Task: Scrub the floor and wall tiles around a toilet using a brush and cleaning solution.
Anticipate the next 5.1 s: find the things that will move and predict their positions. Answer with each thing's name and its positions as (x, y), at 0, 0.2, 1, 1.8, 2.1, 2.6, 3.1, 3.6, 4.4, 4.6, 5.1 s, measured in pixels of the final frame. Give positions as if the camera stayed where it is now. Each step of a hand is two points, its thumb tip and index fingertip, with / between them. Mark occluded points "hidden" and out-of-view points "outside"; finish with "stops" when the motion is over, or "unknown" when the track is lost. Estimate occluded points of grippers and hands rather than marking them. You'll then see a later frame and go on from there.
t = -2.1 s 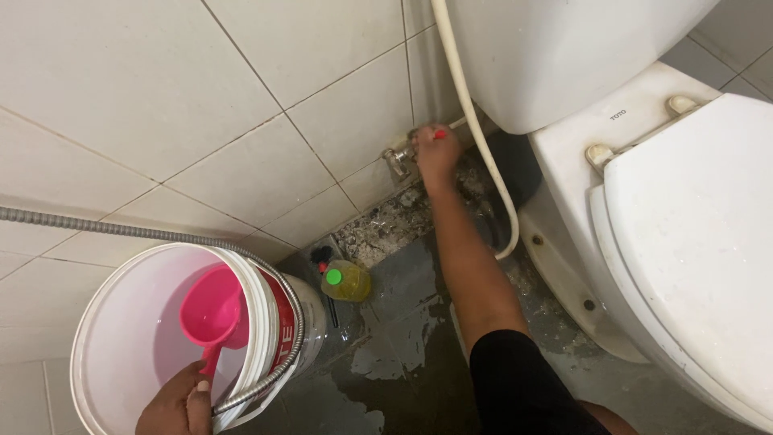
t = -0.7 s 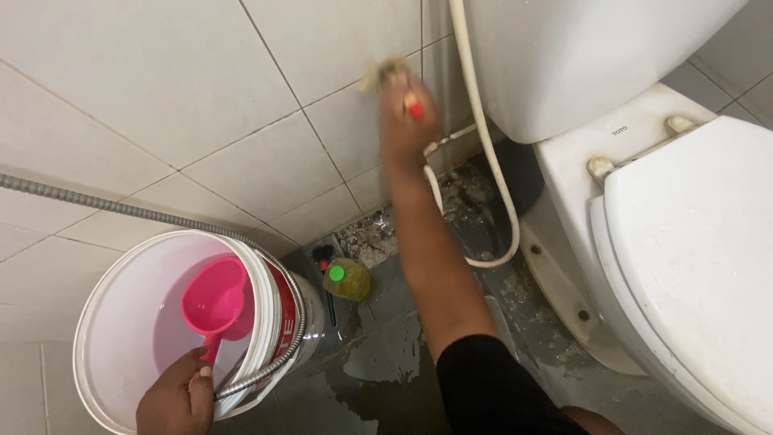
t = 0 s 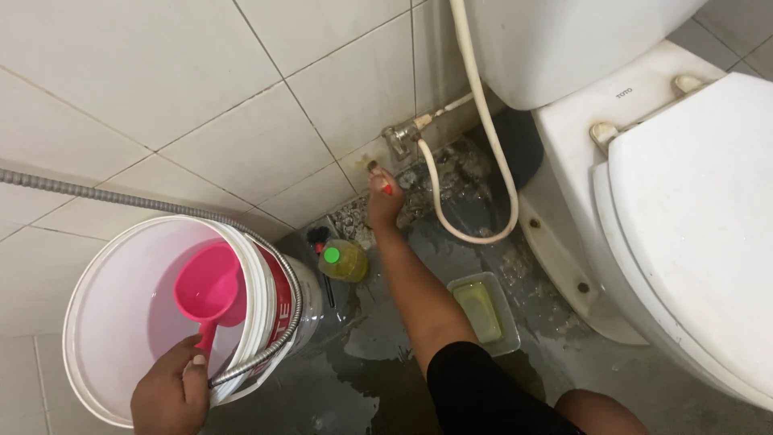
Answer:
red-tipped brush: (376, 173) (377, 173) (384, 173) (380, 192) (387, 214) (467, 292) (474, 309) (477, 302) (483, 298) (481, 245) (479, 136)
pink water dipper: (208, 288) (207, 290) (210, 290) (212, 289) (210, 289) (197, 316) (188, 327) (186, 320) (183, 314) (182, 309) (206, 278)
left hand: (195, 360)/(198, 340) (194, 362)/(195, 343) (195, 363)/(201, 350) (197, 362)/(201, 348) (202, 361)/(202, 343) (210, 370)/(209, 360) (204, 371)/(208, 378) (203, 369)/(206, 371) (202, 364)/(204, 363) (200, 359)/(204, 358) (212, 341)/(212, 332)
right hand: (380, 177)/(380, 169) (424, 165)/(422, 161) (390, 180)/(389, 176) (387, 193)/(384, 189) (399, 217)/(395, 210) (477, 290)/(467, 285) (474, 314)/(474, 306) (485, 291)/(491, 290) (493, 279)/(502, 289) (504, 250)/(494, 252) (477, 152)/(469, 155)

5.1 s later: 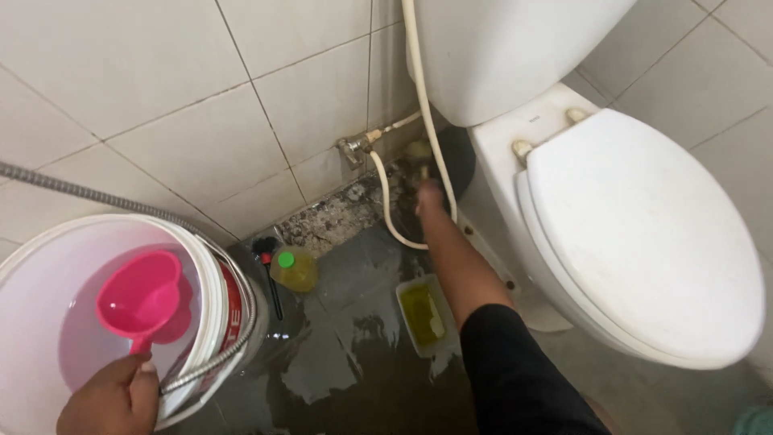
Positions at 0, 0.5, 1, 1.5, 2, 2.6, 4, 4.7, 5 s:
red-tipped brush: (422, 167) (411, 157) (407, 159) (384, 190) (413, 172) (372, 195) hidden (371, 204) (317, 217)
pink water dipper: (140, 298) (147, 296) (136, 313) (140, 324) (153, 319) (141, 312) (148, 291) (141, 285) (137, 283)
left hand: (145, 367)/(144, 358) (142, 370)/(143, 363) (144, 403)/(146, 389) (142, 400)/(143, 402) (149, 418)/(152, 407) (139, 406)/(143, 406) (140, 371)/(141, 365) (136, 361)/(137, 351) (133, 358)/(136, 350)
right hand: (419, 181)/(412, 182) (411, 146)/(415, 134) (412, 170)/(411, 158) (394, 187)/(387, 192) (411, 176)/(412, 177) (379, 196)/(377, 192) (404, 158)/(401, 162) (369, 226)/(375, 208) (322, 225)/(324, 234)

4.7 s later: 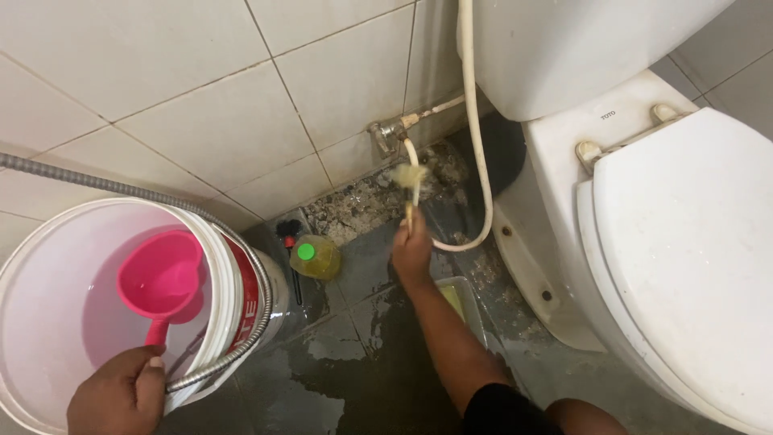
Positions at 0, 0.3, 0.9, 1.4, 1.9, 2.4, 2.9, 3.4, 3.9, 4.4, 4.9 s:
red-tipped brush: (409, 197) (347, 204) (327, 156) (346, 132) (356, 161) (339, 132) (365, 204) (448, 304) (460, 342) stops
pink water dipper: (161, 277) (156, 275) (146, 277) (145, 279) (141, 276) (141, 278) (143, 281) (132, 272) (146, 288) (161, 301) (153, 311)
clear plastic tub of cleaning solution: (459, 308) (459, 308) (459, 308) (459, 308) (459, 308) (459, 308) (459, 308) (459, 308) (459, 308) (476, 369) (559, 426)
left hand: (153, 360)/(156, 347) (150, 358)/(154, 346) (146, 359)/(149, 353) (146, 361)/(151, 354) (142, 357)/(145, 356) (143, 357)/(145, 357) (145, 355)/(149, 346) (141, 349)/(142, 350) (153, 352)/(154, 355) (164, 361)/(163, 362) (158, 357)/(156, 368)
right hand: (405, 222)/(413, 202) (352, 214)/(354, 223) (339, 168)/(331, 173) (360, 141)/(354, 149) (356, 164)/(357, 168) (345, 150)/(341, 146) (378, 212)/(374, 204) (464, 319)/(466, 311) (471, 332)/(480, 325) (493, 340)/(493, 329) (578, 365)/(572, 359)

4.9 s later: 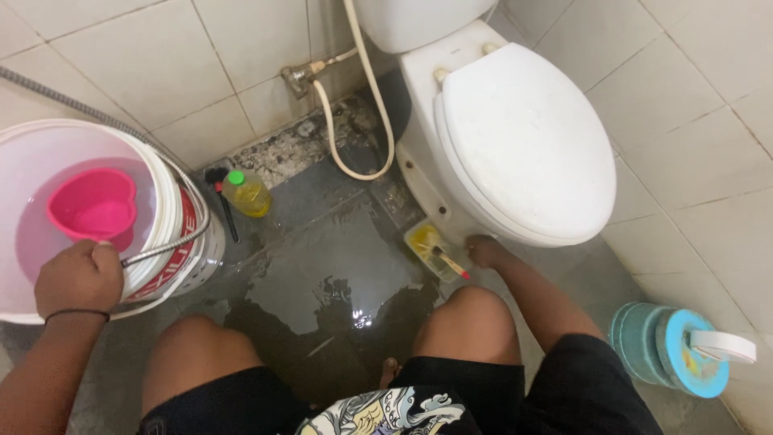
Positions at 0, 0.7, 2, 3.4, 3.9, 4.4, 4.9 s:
pink water dipper: (93, 208) (80, 210) (37, 218) outside (160, 5) outside outside
clear plastic tub of cleaning solution: (436, 250) (532, 279) stops
left hand: (103, 246)/(101, 263) (94, 248)/(97, 260) (17, 228)/(15, 231) outside outside (66, 279)/(5, 280) (221, 64)/(221, 78)
right hand: (471, 254)/(467, 251) (538, 340)/(544, 335) (366, 221)/(379, 218) (75, 218)/(82, 214) (259, 7)/(243, 6) outside outside

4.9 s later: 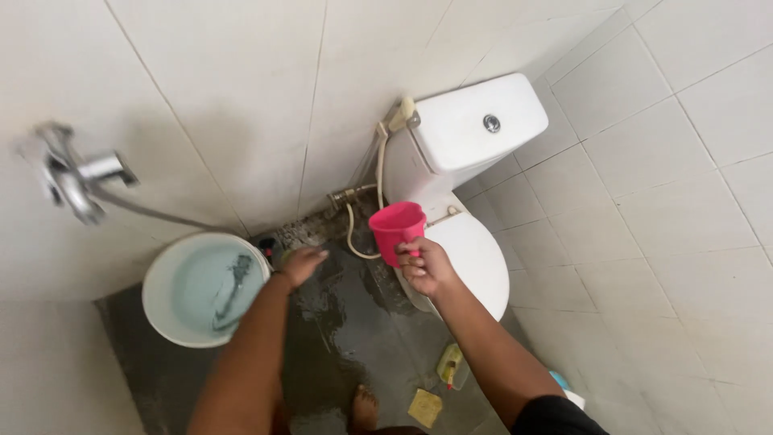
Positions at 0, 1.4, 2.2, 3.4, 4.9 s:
pink water dipper: (399, 232) (389, 237) (209, 292) (244, 292) (491, 163)
left hand: (326, 254)/(319, 249) (340, 279)/(343, 289) (235, 309)/(234, 316) (247, 359)/(247, 362) unknown
right hand: (411, 245)/(411, 245) (370, 237)/(366, 242) (273, 354)/(267, 367) (299, 372)/(288, 377) (489, 185)/(490, 182)

